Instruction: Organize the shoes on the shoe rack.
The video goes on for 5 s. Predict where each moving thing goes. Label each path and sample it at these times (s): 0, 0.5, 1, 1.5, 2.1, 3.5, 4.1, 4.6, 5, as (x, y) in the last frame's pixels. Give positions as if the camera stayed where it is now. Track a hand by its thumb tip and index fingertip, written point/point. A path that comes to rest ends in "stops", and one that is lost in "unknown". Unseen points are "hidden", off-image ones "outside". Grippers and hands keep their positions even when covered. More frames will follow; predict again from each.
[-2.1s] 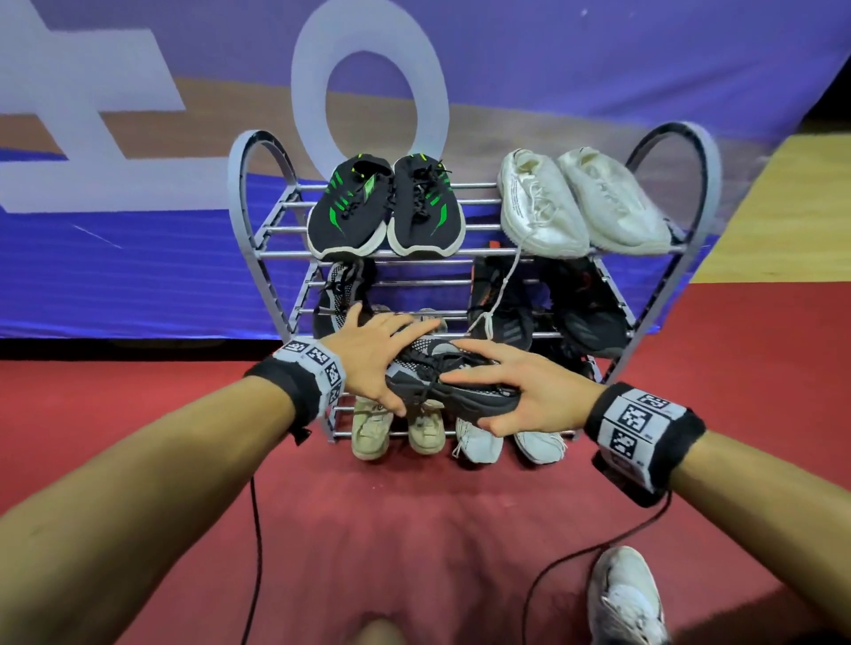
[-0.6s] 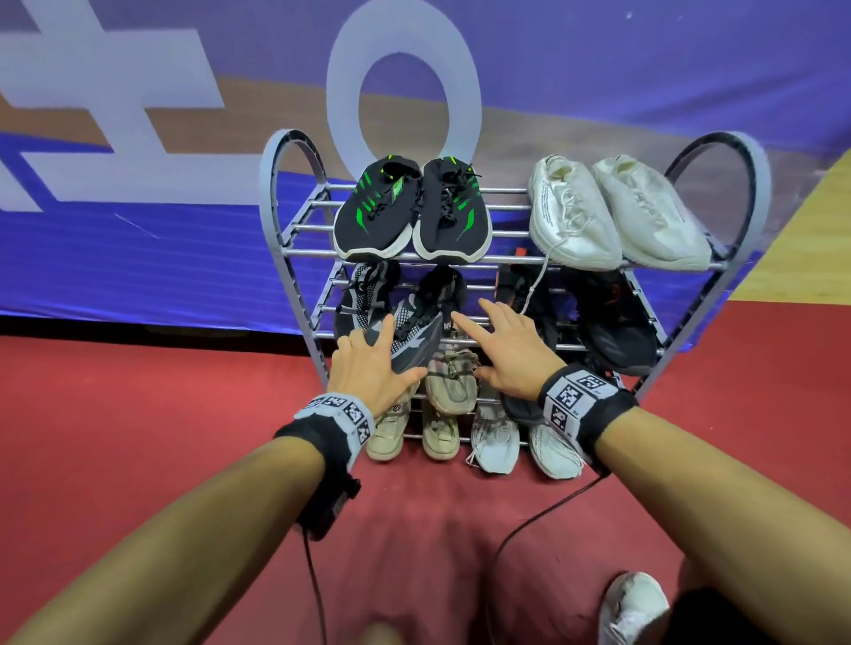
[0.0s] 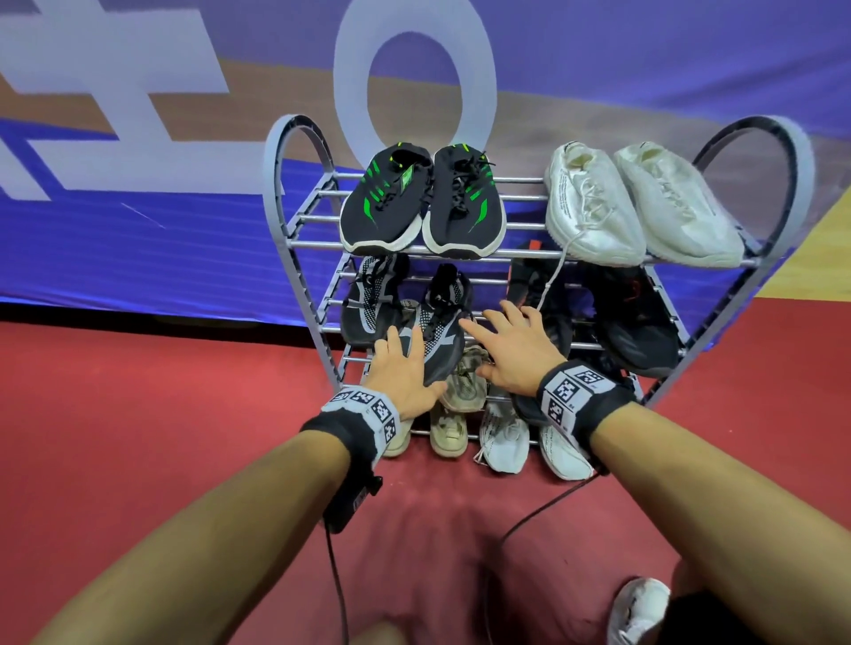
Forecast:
black and gray mesh sneaker: (440, 323) (439, 323) (435, 317) (448, 311) (441, 311) (433, 300) stops
left hand: (444, 384)/(415, 326) (442, 375)/(418, 330) (434, 359)/(420, 328) (461, 358)/(443, 325) (396, 336)/(377, 300) (394, 339)/(375, 308) (393, 337)/(375, 309) (443, 335)/(426, 292) (534, 364)/(519, 313)
right hand: (476, 367)/(462, 313) (490, 357)/(482, 308) (492, 359)/(489, 313) (499, 357)/(492, 317) (416, 365)/(440, 311) (412, 339)/(457, 292) (413, 340)/(444, 296) (457, 347)/(473, 308) (571, 368)/(590, 351)

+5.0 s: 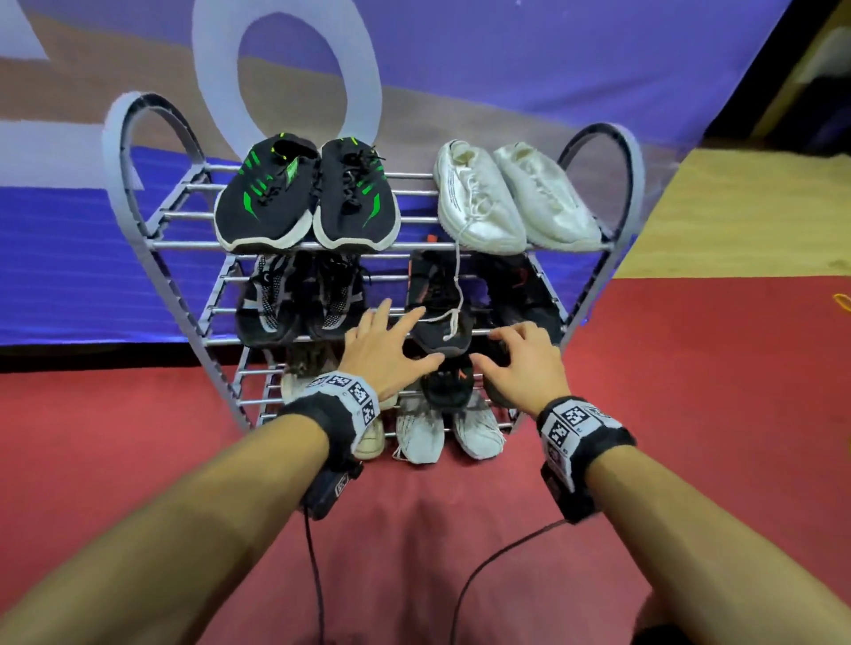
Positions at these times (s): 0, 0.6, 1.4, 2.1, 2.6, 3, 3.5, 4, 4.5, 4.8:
black sneaker with dark red accents: (520, 295) (519, 296) (515, 291) (504, 292) stops
left hand: (440, 353)/(421, 305) (469, 356)/(428, 303) (481, 340)/(440, 296) (476, 335)/(430, 286) (473, 342)/(438, 293) (470, 339)/(433, 295) (468, 338)/(426, 298) (464, 406)/(422, 342) (467, 414)/(447, 361) (472, 409)/(429, 356)
right hand: (473, 353)/(489, 335) (486, 336)/(502, 304) (500, 316)/(524, 284) (500, 327)/(527, 296) (506, 338)/(520, 305) (503, 337)/(524, 305) (504, 336)/(523, 307) (510, 390)/(528, 370) (484, 398)/(513, 356) (474, 385)/(506, 358)

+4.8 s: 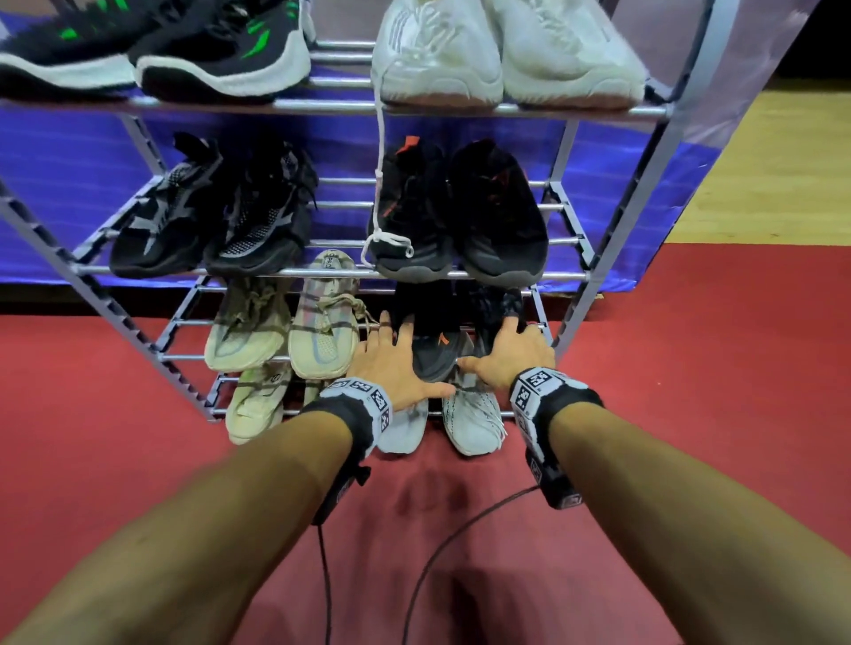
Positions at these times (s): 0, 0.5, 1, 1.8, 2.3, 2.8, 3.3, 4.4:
black sneaker with orange marks: (495, 319) (510, 323) (490, 331) (374, 382) (362, 327) (366, 326) (423, 319) (437, 328)
black sneaker with orange marks: (433, 335) (438, 332) (451, 347) (458, 307) (456, 328) (457, 323) (494, 325) (492, 327)
left hand: (453, 388)/(406, 315) (459, 378)/(419, 320) (474, 377)/(408, 296) (326, 428)/(342, 323) (378, 368)/(324, 321) (388, 366)/(344, 318) (445, 353)/(406, 315) (444, 377)/(426, 323)
right hand: (460, 357)/(510, 324) (486, 348)/(521, 318) (489, 378)/(511, 313) (425, 415)/(424, 293) (424, 382)/(472, 320) (430, 370)/(464, 320) (471, 370)/(500, 319) (466, 368)/(499, 327)

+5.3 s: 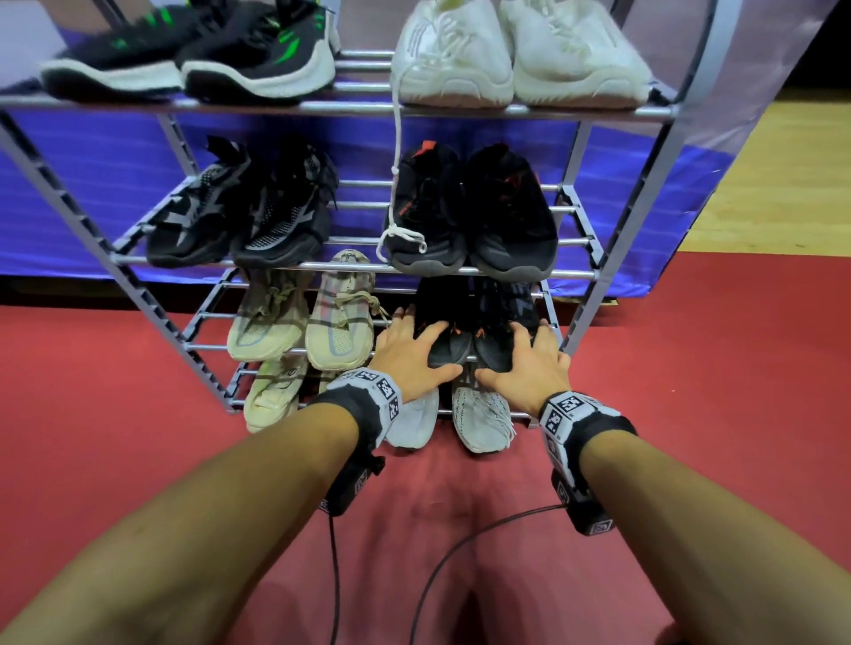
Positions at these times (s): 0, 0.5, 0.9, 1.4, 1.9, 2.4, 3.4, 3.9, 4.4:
black sneaker with orange marks: (444, 323) (424, 318) stops
beige knit sneaker: (269, 315) (269, 315) (266, 306) (268, 311) (344, 303) (321, 285) (340, 309) (343, 308) (348, 313)
beige knit sneaker: (342, 311) (342, 311) (317, 310) (325, 309) (382, 300) (327, 310) (251, 338) (241, 327) (255, 318)
left hand: (458, 365)/(445, 318) (327, 343)/(308, 303) (302, 333)/(282, 309) (288, 358)/(277, 311) (364, 358)/(349, 299) (308, 324)/(301, 305) (235, 333)/(232, 326) (287, 378)/(240, 328) (287, 360)/(265, 313)
right hand: (479, 368)/(516, 321) (382, 364)/(408, 304) (299, 350)/(351, 296) (311, 356)/(338, 302) (378, 354)/(399, 307) (313, 364)/(327, 306) (317, 371)/(338, 335) (330, 360)/(333, 341) (328, 363)/(358, 328)

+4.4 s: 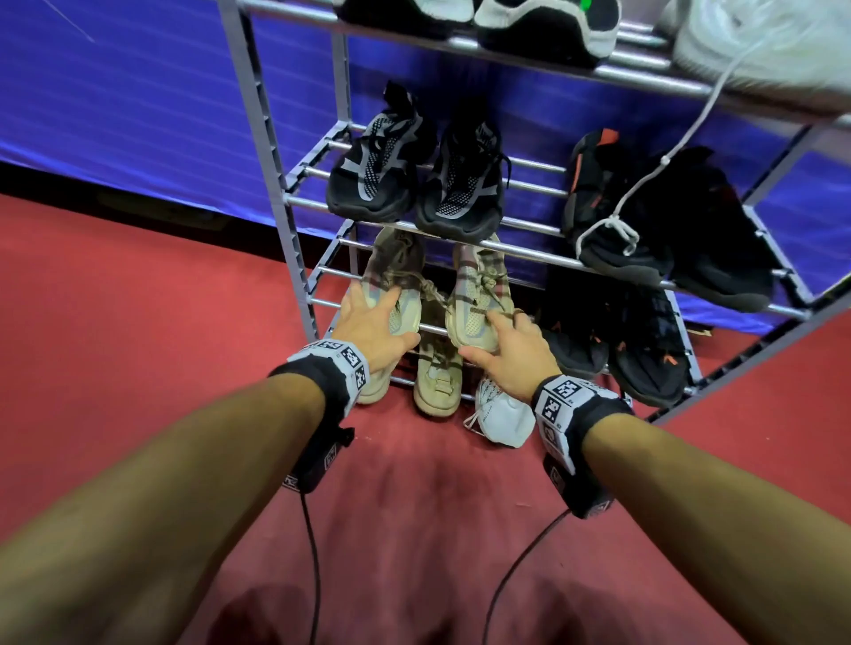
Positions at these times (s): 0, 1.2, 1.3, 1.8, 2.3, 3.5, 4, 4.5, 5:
beige knit sneaker: (480, 298) (461, 293) (455, 291) (455, 291) (451, 290) (453, 283) stops
white knit sneaker: (504, 412) (504, 412) (504, 412) (504, 412) (504, 412) (504, 412) (522, 395) (523, 388) (526, 396)
left hand: (417, 335)/(395, 282) (438, 302)/(405, 283) (431, 299)/(398, 278) (422, 310)/(398, 285) (411, 311)/(388, 288) (497, 436)/(477, 385) (526, 457)/(502, 384) (529, 438)/(511, 389) (534, 447)/(519, 399)
right hand: (460, 348)/(486, 315) (438, 335)/(471, 299) (431, 332)/(466, 296) (429, 329)/(453, 301) (423, 327)/(446, 296) (539, 446)/(559, 410) (548, 453)/(590, 408) (564, 440)/(592, 404) (552, 448)/(583, 417)

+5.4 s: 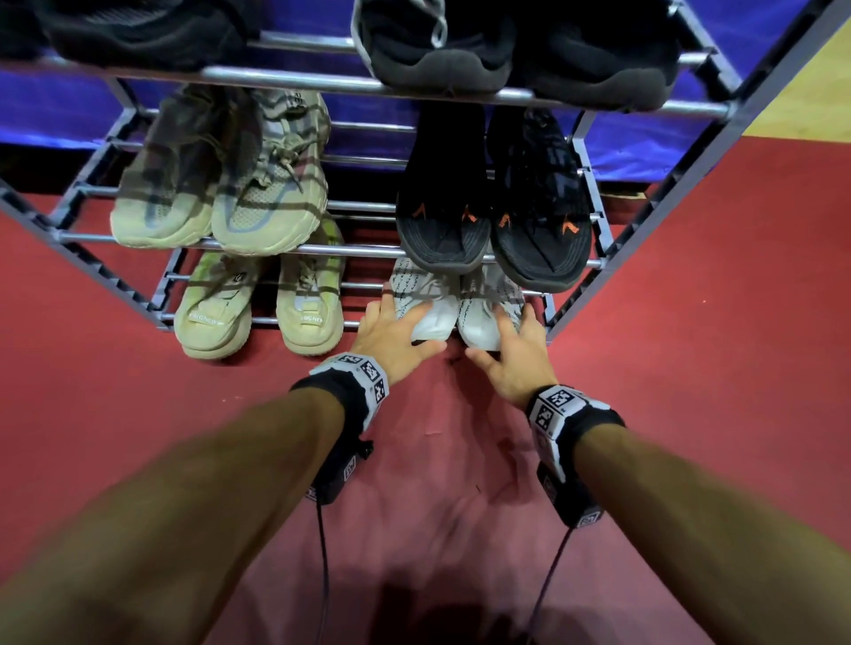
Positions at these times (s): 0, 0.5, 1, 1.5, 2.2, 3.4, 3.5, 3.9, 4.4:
white knit sneaker: (425, 297) (417, 280) stops
cream sneaker with lime accents: (310, 293) (310, 293) (310, 293) (307, 299) (324, 293) (336, 374) (326, 373) (289, 390) (263, 415)
left hand: (442, 341)/(428, 298) (427, 364)/(421, 301) (277, 338)/(248, 285) (242, 351)/(214, 288) (251, 337)/(217, 279) (308, 426)/(314, 326) (306, 426)/(304, 326) (259, 463)/(263, 349) (266, 471)/(229, 407)
right hand: (468, 346)/(500, 300) (454, 358)/(489, 298) (330, 349)/(360, 282) (291, 347)/(319, 288) (313, 348)/(342, 284) (384, 434)/(362, 329) (369, 415)/(357, 323) (336, 406)/(313, 338) (297, 410)/(291, 337)

